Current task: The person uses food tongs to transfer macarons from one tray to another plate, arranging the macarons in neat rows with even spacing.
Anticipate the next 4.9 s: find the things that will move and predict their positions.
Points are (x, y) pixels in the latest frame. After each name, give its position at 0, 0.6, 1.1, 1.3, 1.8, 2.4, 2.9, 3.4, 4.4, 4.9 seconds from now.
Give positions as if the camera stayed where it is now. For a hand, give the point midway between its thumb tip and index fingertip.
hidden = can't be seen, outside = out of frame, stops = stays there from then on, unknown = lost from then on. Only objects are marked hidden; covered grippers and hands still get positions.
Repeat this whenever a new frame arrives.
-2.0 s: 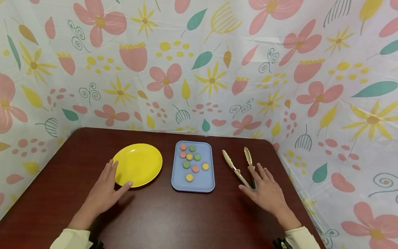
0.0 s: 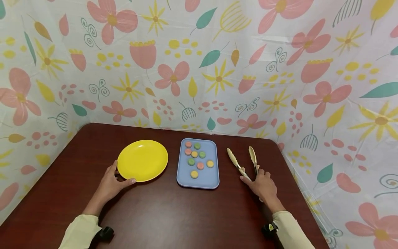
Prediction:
cream-tipped food tongs: (249, 169) (254, 170) (257, 165) (254, 166) (248, 166) (236, 171) (227, 174) (224, 177) (221, 175) (212, 165)
yellow macaron: (195, 174) (195, 174) (195, 174) (195, 174) (195, 174) (195, 174) (195, 174) (195, 174) (192, 170) (183, 159)
right hand: (257, 175) (261, 176) (263, 173) (261, 170) (256, 168) (243, 172) (235, 176) (233, 179) (230, 176) (221, 166)

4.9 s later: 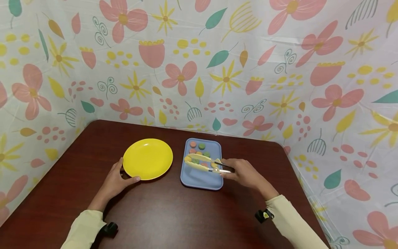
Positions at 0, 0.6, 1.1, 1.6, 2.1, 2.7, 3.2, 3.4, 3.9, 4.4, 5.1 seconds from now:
cream-tipped food tongs: (217, 166) (206, 153) (193, 143) (179, 142) (169, 145) (163, 149) (161, 150) (163, 150) (179, 145) (206, 149) (233, 162)
yellow macaron: (188, 159) (177, 147) (165, 138) (152, 138) (144, 142) (139, 147) stops
right hand: (226, 168) (215, 156) (202, 146) (188, 144) (178, 146) (172, 151) (171, 153) (173, 151) (188, 147) (214, 151) (241, 164)

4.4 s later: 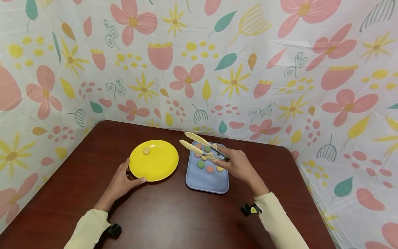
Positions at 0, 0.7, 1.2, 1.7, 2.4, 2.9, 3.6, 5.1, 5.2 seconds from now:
cream-tipped food tongs: (212, 151) (240, 166) (246, 173) (246, 176) (245, 176) (244, 176) (243, 169) (199, 149) (197, 148)
yellow macaron: (220, 168) (220, 168) (220, 168) (220, 168) (220, 168) (220, 167) (218, 155) (173, 140) (171, 141)
right hand: (221, 154) (247, 168) (255, 176) (256, 179) (254, 180) (253, 181) (252, 172) (208, 151) (205, 150)

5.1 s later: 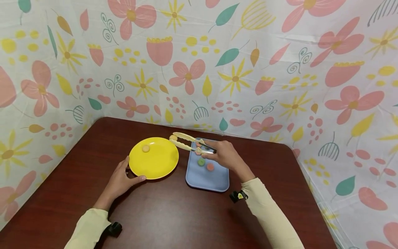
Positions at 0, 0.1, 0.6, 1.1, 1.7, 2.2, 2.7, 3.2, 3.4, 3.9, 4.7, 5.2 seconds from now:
cream-tipped food tongs: (200, 147) (197, 146) (187, 148) (180, 150) (177, 151) (177, 151) (192, 147) (218, 151) (228, 155) (239, 171) (237, 179) (236, 180)
yellow macaron: (173, 138) (171, 139) (163, 142) (158, 144) (155, 147) stops
right hand: (208, 149) (205, 149) (196, 152) (189, 152) (186, 154) (186, 153) (200, 150) (227, 154) (236, 158) (248, 174) (246, 182) (245, 182)

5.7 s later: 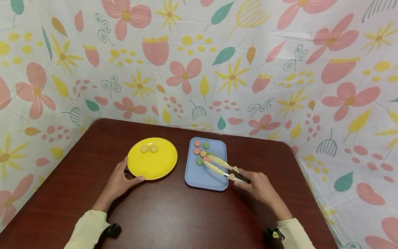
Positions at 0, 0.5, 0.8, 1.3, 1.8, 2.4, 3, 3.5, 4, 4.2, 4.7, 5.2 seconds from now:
cream-tipped food tongs: (233, 173) (225, 165) (220, 161) (204, 152) (194, 151) (187, 152) (188, 151) (208, 150) (226, 163) (227, 168) (226, 173) (225, 175)
pink macaron: (206, 159) (198, 150) (192, 148) (177, 143) (168, 144) (164, 145) (162, 148) stops
right hand: (241, 176) (234, 167) (229, 164) (214, 156) (202, 153) (196, 154) (197, 154) (216, 153) (234, 165) (236, 170) (234, 176) (233, 177)

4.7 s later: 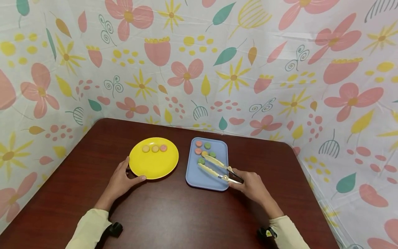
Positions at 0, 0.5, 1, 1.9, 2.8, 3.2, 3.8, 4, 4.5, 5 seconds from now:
cream-tipped food tongs: (227, 174) (226, 175) (226, 174) (225, 163) (198, 153) (186, 152) (174, 156) (172, 157) (176, 156) (206, 152)
green macaron: (201, 160) (201, 160) (201, 161) (199, 151) (169, 145) (158, 145) (148, 151) (145, 158) (141, 156) (141, 156)
right hand: (235, 176) (234, 177) (234, 176) (233, 165) (207, 156) (195, 156) (183, 158) (182, 159) (185, 158) (214, 156)

